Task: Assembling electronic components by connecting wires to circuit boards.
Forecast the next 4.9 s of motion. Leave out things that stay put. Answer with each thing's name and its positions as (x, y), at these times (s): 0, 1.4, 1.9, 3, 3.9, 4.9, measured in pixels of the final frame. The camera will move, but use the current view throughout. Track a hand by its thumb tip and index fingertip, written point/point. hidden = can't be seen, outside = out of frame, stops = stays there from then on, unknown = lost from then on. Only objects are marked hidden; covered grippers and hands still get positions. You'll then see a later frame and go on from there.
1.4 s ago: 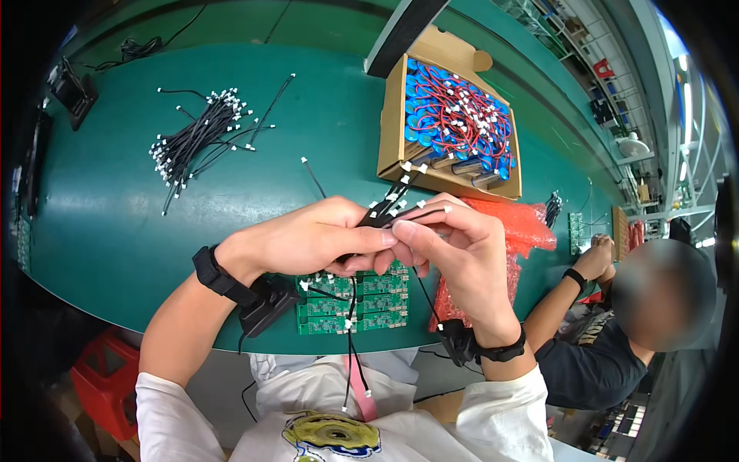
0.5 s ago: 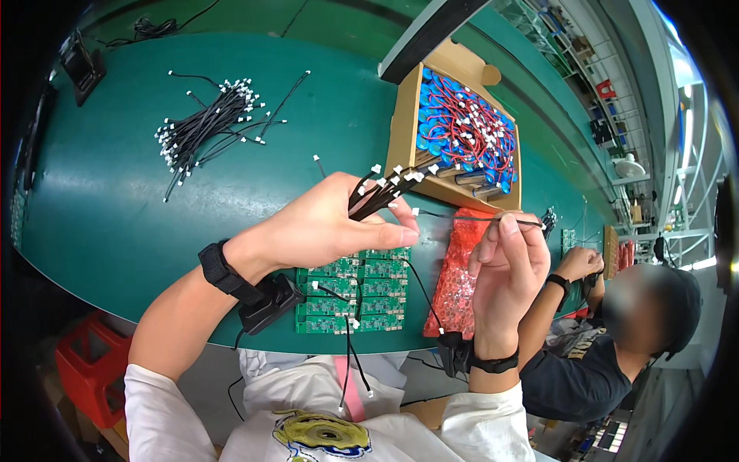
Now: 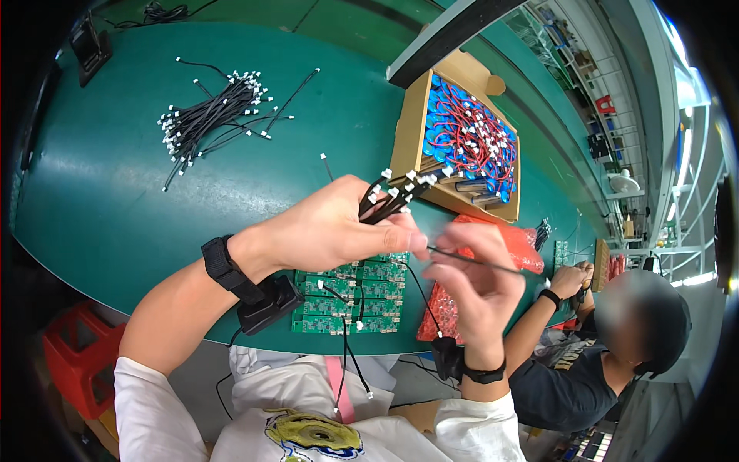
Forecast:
bundle of black wires with white connectors: (383, 206) (386, 224) (382, 217) (386, 226) (400, 228) (402, 222)
black wire with white connectors: (485, 264) (473, 266) (486, 284) (460, 305) (438, 299) (429, 296)
left hand: (423, 239)/(416, 249) (420, 296)/(419, 277) (413, 285)/(422, 262) (373, 250)/(375, 231) (360, 248)/(371, 227) (370, 242)/(377, 221)
right hand: (433, 267)/(449, 231) (437, 281)/(424, 272) (426, 286)/(432, 268) (419, 293)/(420, 284) (419, 283)/(411, 273) (421, 288)/(413, 271)

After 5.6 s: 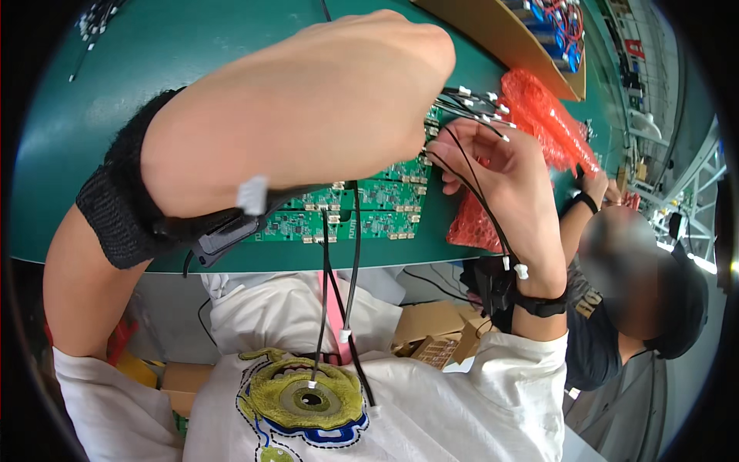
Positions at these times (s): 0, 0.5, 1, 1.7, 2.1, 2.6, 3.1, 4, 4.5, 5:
bundle of black wires with white connectors: (455, 104) (459, 104) hidden hidden hidden (475, 52) (480, 45) outside (430, 59) (457, 58)
black wire with white connectors: (479, 202) (466, 193) (494, 173) (509, 176) (492, 179) (485, 194) stops
black wire with white connectors: hidden hidden hidden hidden hidden hidden (603, 73) (647, 85) (677, 111) (687, 86)
left hand: (408, 131)/(403, 101) (461, 142)/(421, 134) (434, 154)/(400, 152) (420, 138)/(392, 139) (429, 139)/(400, 143) (504, 98)/(465, 130) (508, 85)/(479, 136) (479, 55)/(467, 63) (491, 105)/(514, 90) (497, 123)/(497, 97)
right hand: (442, 152)/(437, 145) (441, 150)/(441, 150) (441, 148)/(441, 161) (444, 151)/(440, 157) (442, 153)/(445, 146) (503, 130)/(494, 99) (522, 90)/(507, 90) (609, 137)/(601, 129) (507, 139)/(517, 84) (531, 107)/(516, 104)

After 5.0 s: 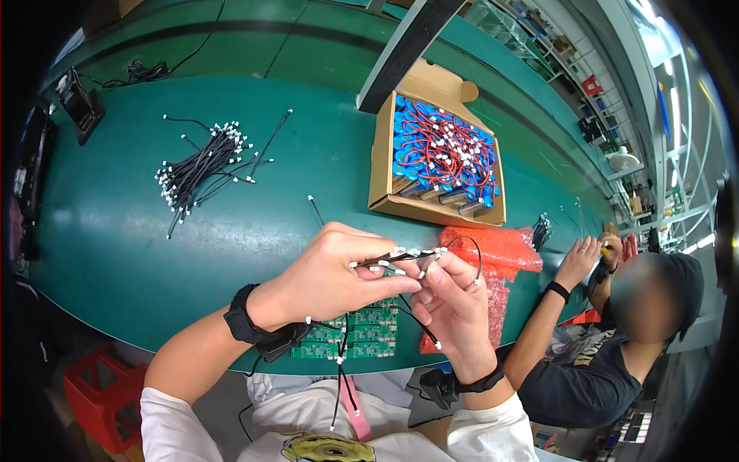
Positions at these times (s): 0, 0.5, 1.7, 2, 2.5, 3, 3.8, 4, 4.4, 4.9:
bundle of black wires with white connectors: (383, 260) (387, 257) (392, 256) (393, 254) (396, 251) (400, 247) (406, 239) (393, 248) (387, 251) (374, 235)
black wire with white connectors: (471, 240) (493, 262) (418, 344) (424, 341) (406, 355) (401, 355) stops
black wire with white connectors: hidden hidden hidden hidden hidden hidden hidden hidden (413, 262) (459, 253)
left hand: (407, 287)/(405, 273) (411, 290)/(409, 278) (355, 280)/(354, 271) (361, 271)/(354, 267) (359, 273)/(358, 266) (352, 288)/(360, 262) (409, 265)/(407, 277) (406, 263)/(410, 290) (406, 276)/(403, 285) (400, 278)/(398, 269)
right hand: (431, 267)/(422, 269) (454, 286)/(456, 282) (416, 336)/(408, 323) (419, 333)/(414, 324) (417, 336)/(405, 319) (417, 331)/(400, 319) (460, 285)/(456, 270) (433, 268)/(432, 244) (435, 268)/(429, 259) (513, 248)/(506, 247)

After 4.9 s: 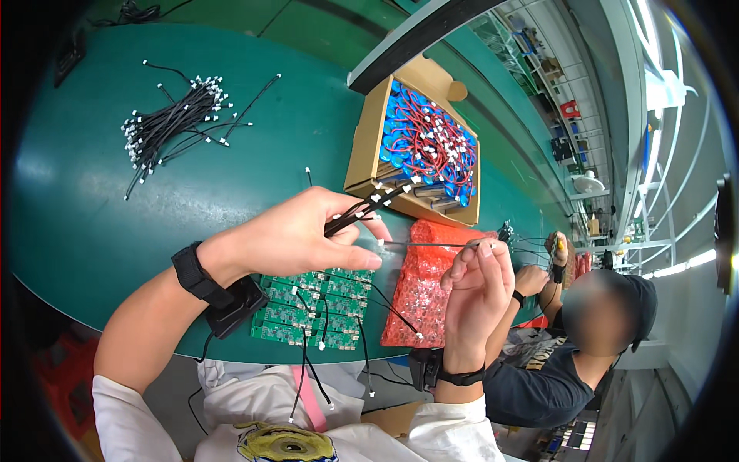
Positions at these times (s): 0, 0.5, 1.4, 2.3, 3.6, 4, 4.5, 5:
bundle of black wires with white connectors: (352, 216) (356, 231) (368, 244) (368, 254) (370, 249) (371, 249) (386, 234) (387, 257)
black wire with white connectors: (433, 245) (436, 258) (431, 261) (395, 355) (373, 357) (370, 361) (365, 358) (359, 356)
left hand: (375, 264)/(372, 254) (383, 260)/(387, 253) (379, 278)/(373, 267) (332, 266)/(321, 257) (335, 264)/(335, 259) (332, 264)/(339, 256) (348, 270)/(332, 273) (382, 278)/(370, 302)
right hand: (488, 247)/(480, 245) (420, 292)/(428, 234) (398, 270)/(393, 262) (376, 340)/(370, 332) (381, 343)/(371, 328) (386, 351)/(365, 332) (412, 321)/(410, 300) (414, 270)/(407, 266)

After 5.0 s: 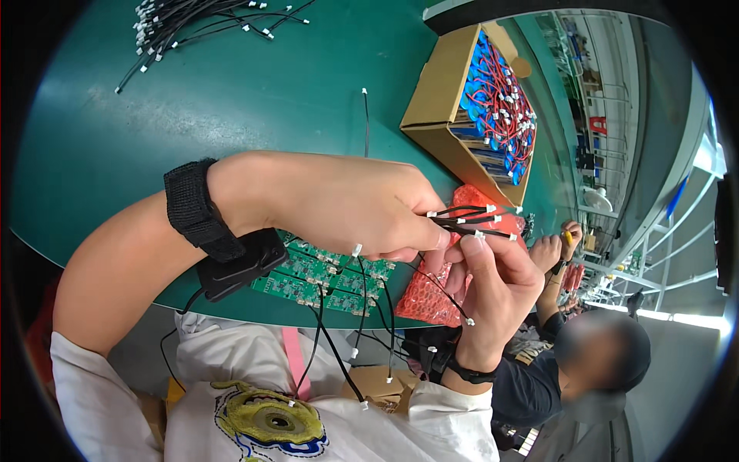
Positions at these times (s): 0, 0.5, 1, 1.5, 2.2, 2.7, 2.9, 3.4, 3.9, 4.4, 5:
bundle of black wires with white connectors: (450, 219) (439, 181) (417, 181) (421, 196) (415, 205) (427, 207) (445, 214) (417, 222) (428, 224) (432, 218) (434, 217)
black wire with white connectors: (456, 230) (464, 231) (488, 242) (487, 269) (491, 256) (514, 281) (422, 349) (418, 346) (426, 348) (430, 340) (432, 339)
left hand: (443, 244)/(414, 268) (461, 211)/(434, 239) (441, 237)/(424, 232) (441, 246)/(427, 240) (422, 264)/(418, 246) (422, 244)/(407, 228) (403, 227)/(393, 209) (361, 218)/(354, 213) (370, 219)/(366, 213) (368, 226)/(381, 218) (368, 225)/(387, 205)
right hand: (471, 241)/(463, 235) (508, 253)/(499, 243) (529, 260)/(524, 246) (456, 261)/(469, 197) (451, 256)/(448, 239) (478, 272)/(486, 264) (422, 320)/(427, 314) (381, 334)/(376, 323) (386, 339)/(381, 321) (391, 332)/(377, 319) (384, 325)/(381, 318)

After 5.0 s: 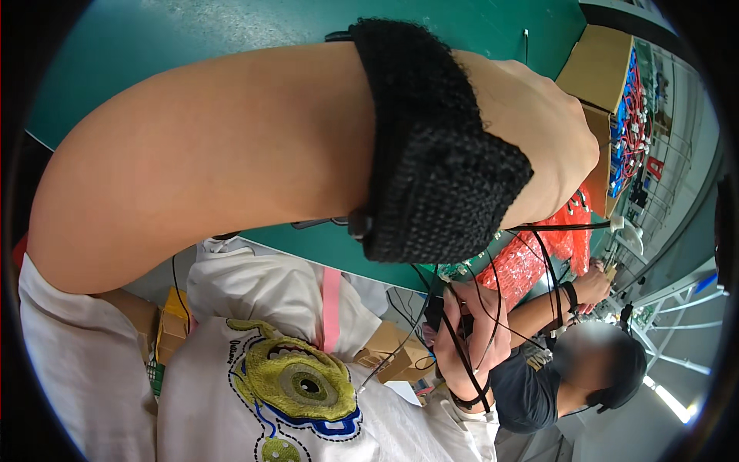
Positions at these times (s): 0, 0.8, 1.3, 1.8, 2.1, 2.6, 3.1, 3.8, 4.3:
bundle of black wires with white connectors: (575, 203) (514, 289) (480, 256) (474, 252) (470, 252) (473, 248) (473, 255) stops
black wire with white connectors: (506, 327) (493, 323) (431, 347) (426, 344) (429, 347) (436, 341) (439, 349) stops
left hand: (505, 182)/(524, 168) (463, 271)/(459, 260) (452, 254)/(451, 244) (452, 254)/(451, 240) (448, 253)/(447, 239) (454, 256)/(449, 236) stops
right hand: (457, 296)/(462, 288) (465, 283)/(460, 279) (454, 271)/(464, 258) (450, 278)/(465, 256) (450, 277)/(463, 261) (453, 275)/(458, 275) (453, 275)/(464, 272) (454, 279)/(457, 281) (455, 279)/(464, 272)

